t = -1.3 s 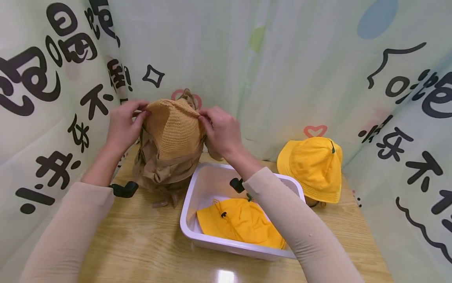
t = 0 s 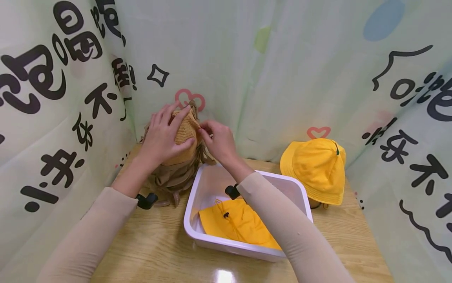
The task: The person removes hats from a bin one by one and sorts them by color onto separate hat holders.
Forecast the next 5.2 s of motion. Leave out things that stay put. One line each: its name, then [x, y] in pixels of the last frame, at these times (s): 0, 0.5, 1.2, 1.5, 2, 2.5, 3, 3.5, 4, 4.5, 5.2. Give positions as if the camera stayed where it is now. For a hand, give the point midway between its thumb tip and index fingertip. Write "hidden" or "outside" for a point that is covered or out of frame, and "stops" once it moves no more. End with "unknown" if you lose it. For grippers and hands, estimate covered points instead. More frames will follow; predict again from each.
tan knit hat: [182, 136] [180, 139] [175, 141] [176, 141] [174, 138] [175, 138] [175, 137] [174, 140] [173, 140] stops
left hand: [198, 124] [196, 127] [163, 135] [161, 132] [150, 130] [170, 122] [178, 126] [164, 124] [160, 126] [160, 126] [155, 135]
right hand: [205, 129] [203, 131] [205, 132] [205, 131] [210, 128] [202, 126] [195, 125] [197, 128] [198, 131] [198, 134] [200, 139]

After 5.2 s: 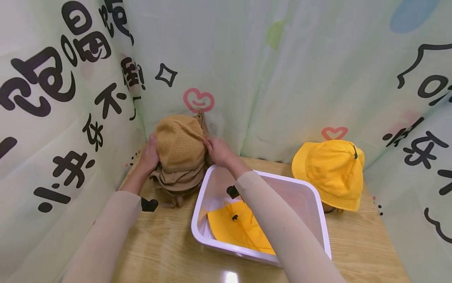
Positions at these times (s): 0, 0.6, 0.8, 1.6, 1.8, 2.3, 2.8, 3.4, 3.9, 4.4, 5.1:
left hand: [163, 135] [163, 137] [162, 127] [186, 130] [188, 132] [189, 135] [191, 139] [191, 140] [190, 139] [193, 141] [219, 186]
right hand: [208, 139] [208, 138] [208, 136] [203, 130] [206, 132] [196, 128] [196, 129] [195, 135] [194, 139] [217, 141] [251, 168]

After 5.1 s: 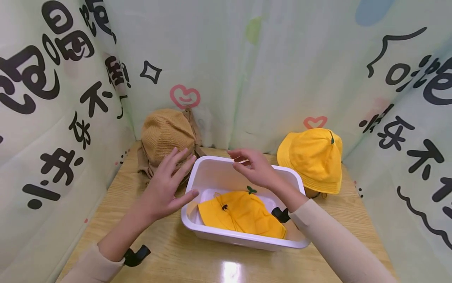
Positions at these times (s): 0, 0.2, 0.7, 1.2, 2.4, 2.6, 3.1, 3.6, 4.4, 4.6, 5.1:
yellow bucket hat with green sprout: [242, 215] [242, 215] [242, 215] [242, 215] [242, 215] [244, 214] [243, 213] [242, 211] [246, 197] [249, 191] [260, 173]
left hand: [204, 174] [214, 190] [221, 206] [220, 206] stops
right hand: [236, 158] [240, 167] [250, 187] [253, 194] [258, 201] [255, 202] [256, 199] [255, 194] [260, 182] [265, 176] [279, 162]

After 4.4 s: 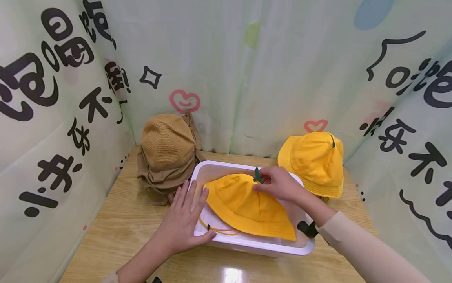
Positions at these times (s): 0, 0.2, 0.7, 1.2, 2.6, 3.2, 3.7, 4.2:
yellow bucket hat with green sprout: [247, 205] [251, 200] [260, 183] [274, 168] [325, 150] [357, 143] [382, 142] [395, 143]
right hand: [261, 186] [266, 181] [279, 166] [296, 151] [353, 127] [388, 117] [423, 110] [432, 116]

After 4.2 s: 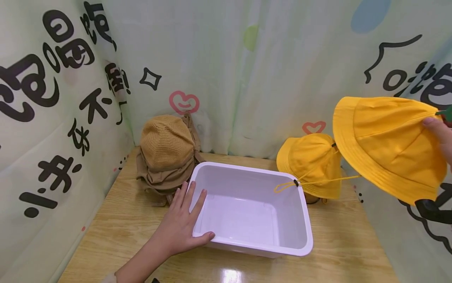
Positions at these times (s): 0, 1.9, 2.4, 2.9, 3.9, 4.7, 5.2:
yellow bucket hat with green sprout: [391, 145] [383, 143] [375, 137] [350, 146] [353, 139] [335, 149] [333, 150]
right hand: [428, 118] [418, 110] [410, 105] [378, 119] [385, 111] [364, 126] [358, 124]

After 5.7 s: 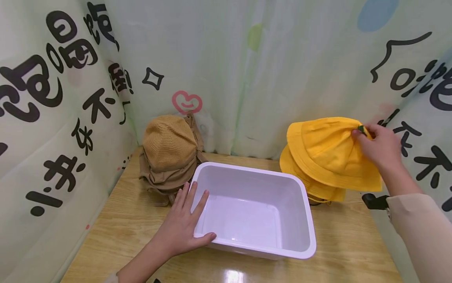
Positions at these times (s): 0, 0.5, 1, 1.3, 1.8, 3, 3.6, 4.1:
yellow bucket hat with green sprout: [330, 154] [323, 156] [320, 157] [323, 159] [323, 158] [319, 162] stops
left hand: [219, 211] [228, 205] [308, 150] [324, 149] [329, 153] [321, 159] stops

